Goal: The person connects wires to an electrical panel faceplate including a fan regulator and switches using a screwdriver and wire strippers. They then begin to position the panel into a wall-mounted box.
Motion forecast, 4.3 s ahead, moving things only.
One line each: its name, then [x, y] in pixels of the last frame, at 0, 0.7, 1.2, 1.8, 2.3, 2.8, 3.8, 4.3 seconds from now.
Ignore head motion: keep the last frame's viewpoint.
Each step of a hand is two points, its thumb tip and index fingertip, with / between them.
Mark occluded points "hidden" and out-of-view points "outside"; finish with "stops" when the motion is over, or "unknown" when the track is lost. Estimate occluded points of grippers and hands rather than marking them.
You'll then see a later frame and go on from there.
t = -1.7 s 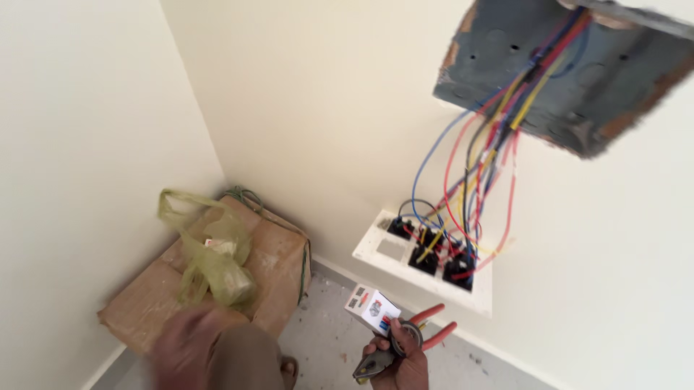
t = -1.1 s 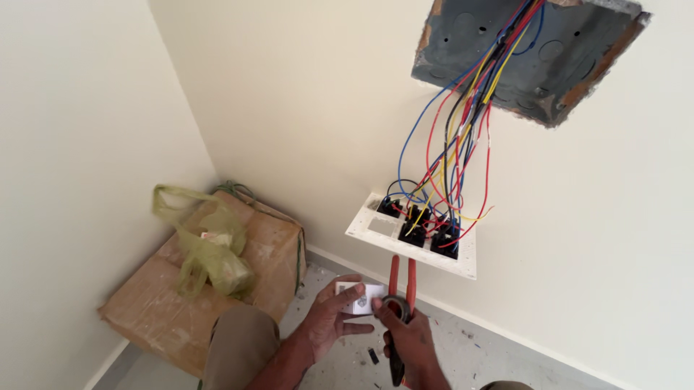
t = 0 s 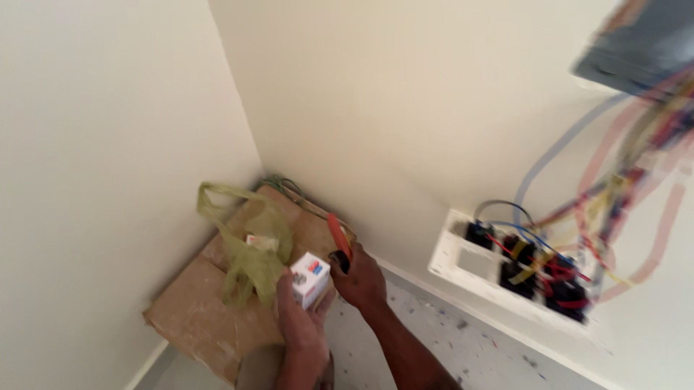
small white product box: [310, 278] [317, 289] [324, 286] [421, 319] [439, 321] [453, 325] [456, 334] [449, 339]
red-handled pliers: [342, 241] [322, 232] stops
black tape roll: [339, 261] [320, 248] stops
yellow screwdriver: hidden [366, 251] [333, 230] [497, 346] [485, 350] [486, 342] [488, 337] [475, 347]
left hand: [284, 276]/[295, 270] [290, 282]/[300, 287] [298, 283]/[309, 281] [439, 367]/[409, 271] [436, 347]/[449, 301] [453, 346]/[447, 303] [453, 365]/[456, 312] [440, 363]/[452, 320]
right hand: [329, 258]/[349, 248] [312, 267]/[331, 239] [312, 247]/[322, 218] [450, 345]/[450, 325] [446, 348]/[457, 317] [473, 343]/[479, 308] [473, 343]/[474, 319] [457, 351]/[460, 337]

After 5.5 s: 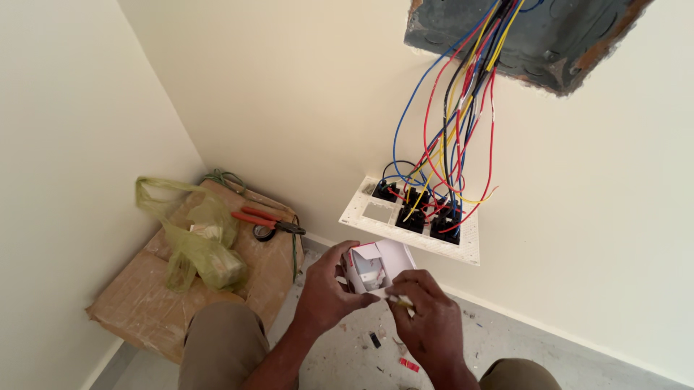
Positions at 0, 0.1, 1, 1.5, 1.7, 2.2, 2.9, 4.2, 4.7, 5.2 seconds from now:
small white product box: [374, 268] [373, 268] [365, 275] [363, 272] [357, 275] [340, 292] [320, 268] [338, 322] stops
yellow screwdriver: [403, 305] [398, 309] [379, 326] [402, 293] [409, 297] [379, 317] [425, 309] [403, 313] [356, 299] [344, 299]
fan regulator with red wires: [371, 274] [369, 274] [359, 280] [360, 289] [361, 293] [362, 302] [391, 277] [341, 272] [327, 270] [326, 277]
thin white plastic wrapper: hidden hidden hidden hidden hidden hidden [391, 274] [342, 270] [328, 268] [327, 274]
left hand: [378, 301]/[360, 245] [373, 300]/[357, 243] [349, 253]/[353, 261] [359, 268]/[349, 278] [369, 289]/[357, 253] [304, 247]/[338, 271] [262, 241]/[303, 258] [331, 254]/[339, 260] [309, 241]/[319, 253] [307, 251]/[324, 265]
right hand: [389, 299]/[392, 290] [384, 306]/[387, 298] [368, 313]/[373, 311] [366, 294]/[379, 279] [364, 299]/[378, 269] [344, 320]/[362, 279] [406, 282]/[397, 291] [399, 290]/[392, 284] [358, 306]/[351, 289] [355, 335]/[357, 294]

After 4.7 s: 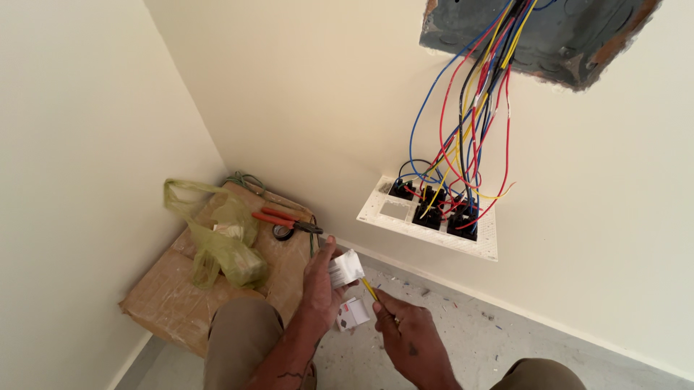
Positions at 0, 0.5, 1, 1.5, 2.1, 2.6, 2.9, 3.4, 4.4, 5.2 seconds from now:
yellow screwdriver: [375, 297] [363, 297] [362, 294] [400, 278] [387, 275] [409, 271] [411, 275] [418, 272] [424, 265] [440, 260]
fan regulator with red wires: [346, 269] [345, 276] [353, 287] [371, 299] [376, 288] [381, 274] [380, 269] [391, 277] [395, 281] [402, 268]
thin white plastic wrapper: [347, 266] [346, 273] [354, 283] [372, 297] [376, 286] [382, 273] [381, 268] [394, 276] [397, 280] [405, 268]
left hand: [329, 240]/[338, 252] [327, 250]/[343, 264] [342, 259]/[350, 279] [363, 258]/[380, 287] [374, 256]/[369, 273] [385, 265]/[382, 253] [386, 262]/[385, 249] [401, 296]/[394, 257] [405, 298]/[398, 265] [403, 269]/[387, 261]
right hand: [377, 303]/[370, 287] [374, 333]/[375, 293] [366, 315]/[368, 292] [391, 286]/[393, 274] [384, 294]/[389, 274] [403, 283]/[407, 262] [399, 285]/[404, 263] [410, 288]/[413, 272] [421, 279]/[417, 273] [427, 262]/[429, 267]

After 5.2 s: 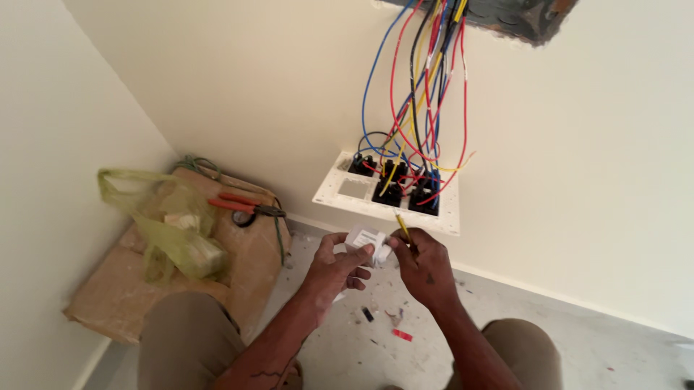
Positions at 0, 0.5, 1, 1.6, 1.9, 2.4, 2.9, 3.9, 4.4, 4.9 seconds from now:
yellow screwdriver: [407, 234] [395, 238] [403, 237] [393, 245] [389, 251] [420, 242] [420, 255] [392, 241] [404, 243] [412, 262]
fan regulator with red wires: [369, 245] [355, 251] [360, 255] [360, 246] [357, 249] [360, 245] [361, 258] [343, 249] [349, 252] [357, 258]
thin white plastic wrapper: [372, 245] [357, 253] [357, 260] [364, 246] [360, 247] [376, 243] [379, 248] [366, 249] [377, 247] [392, 250]
left hand: [368, 247]/[353, 239] [366, 275]/[343, 245] [360, 275]/[352, 240] [377, 250]/[353, 233] [377, 270]/[355, 231] [364, 256]/[355, 224] [348, 242]/[359, 227] [354, 244]/[346, 224] [363, 244]/[362, 231] [349, 237]/[375, 247]
right hand: [393, 237]/[396, 241] [382, 247]/[385, 252] [388, 252]/[389, 258] [380, 252]/[381, 246] [380, 256]/[384, 249] [397, 238]/[389, 238] [403, 231]/[397, 249] [364, 254]/[369, 250] [383, 238]/[380, 243] [405, 232]/[394, 246]

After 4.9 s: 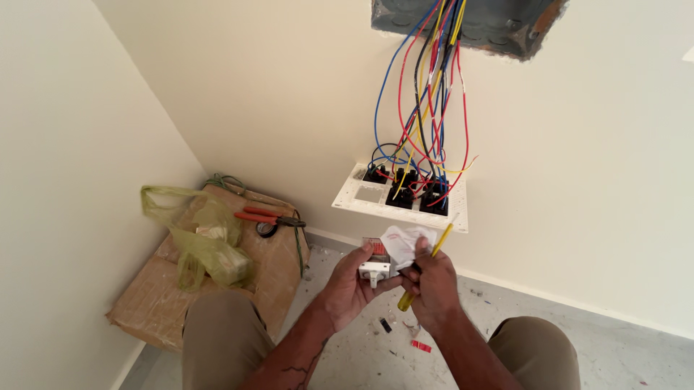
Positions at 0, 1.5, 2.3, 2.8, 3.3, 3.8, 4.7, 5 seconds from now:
yellow screwdriver: [427, 265] [425, 270] [394, 265] [387, 280] [454, 237] [459, 237] outside [419, 259]
fan regulator with red wires: [375, 261] [370, 274] [328, 251] [342, 254] [356, 256] [361, 268] [362, 265] [368, 265]
thin white plastic wrapper: [406, 243] [408, 221] [356, 290] stops
small printed label: hidden [369, 299] [342, 284] [351, 273] [451, 218] [462, 218] outside hidden
left hand: [367, 241]/[391, 251] [377, 257]/[369, 244] [324, 229]/[330, 237] [330, 235]/[341, 233] [342, 237]/[351, 234] [358, 239]/[362, 247] [357, 241]/[358, 246] [362, 240]/[370, 245]
right hand: [419, 237]/[409, 251] [415, 238]/[409, 256] [381, 278]/[394, 266] [355, 279]/[357, 283] [462, 236]/[457, 223] [474, 238]/[464, 222] outside [395, 275]/[398, 265]

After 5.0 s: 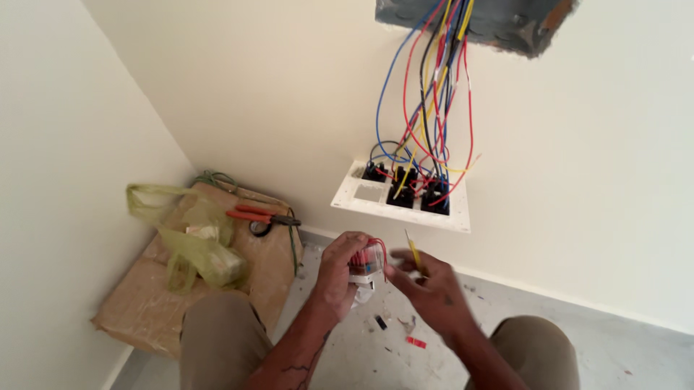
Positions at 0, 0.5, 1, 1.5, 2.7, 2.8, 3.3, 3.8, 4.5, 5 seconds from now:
yellow screwdriver: [416, 257] [435, 257] [426, 261] [403, 264] [436, 292] [428, 295] [390, 279] [402, 271] [468, 279] [441, 342]
fan regulator with red wires: [365, 264] [376, 299] [362, 266] [365, 267] [396, 273] [390, 280] [368, 273] [374, 264] [421, 259] [404, 267]
white wired switch faceplate: [401, 195] [401, 195] [401, 195] [401, 195] [401, 195] [401, 195] [401, 195] [401, 195] [411, 204] [425, 208]
left hand: [360, 239]/[368, 244] [395, 274]/[397, 285] [354, 238]/[367, 244] [353, 243]/[361, 243] [379, 263]/[377, 264] [383, 254]/[388, 268] [354, 239]/[369, 268] [350, 228]/[332, 221] [343, 204]/[339, 201] [356, 198]/[347, 204]
right hand: [392, 273]/[395, 263] [407, 255]/[412, 249] [394, 273]/[395, 264] [366, 283]/[374, 263] [414, 261]/[405, 281] [406, 264]/[401, 292] [370, 298]/[382, 255] [383, 285]/[392, 250] [424, 283]/[434, 245] [417, 278]/[429, 268]

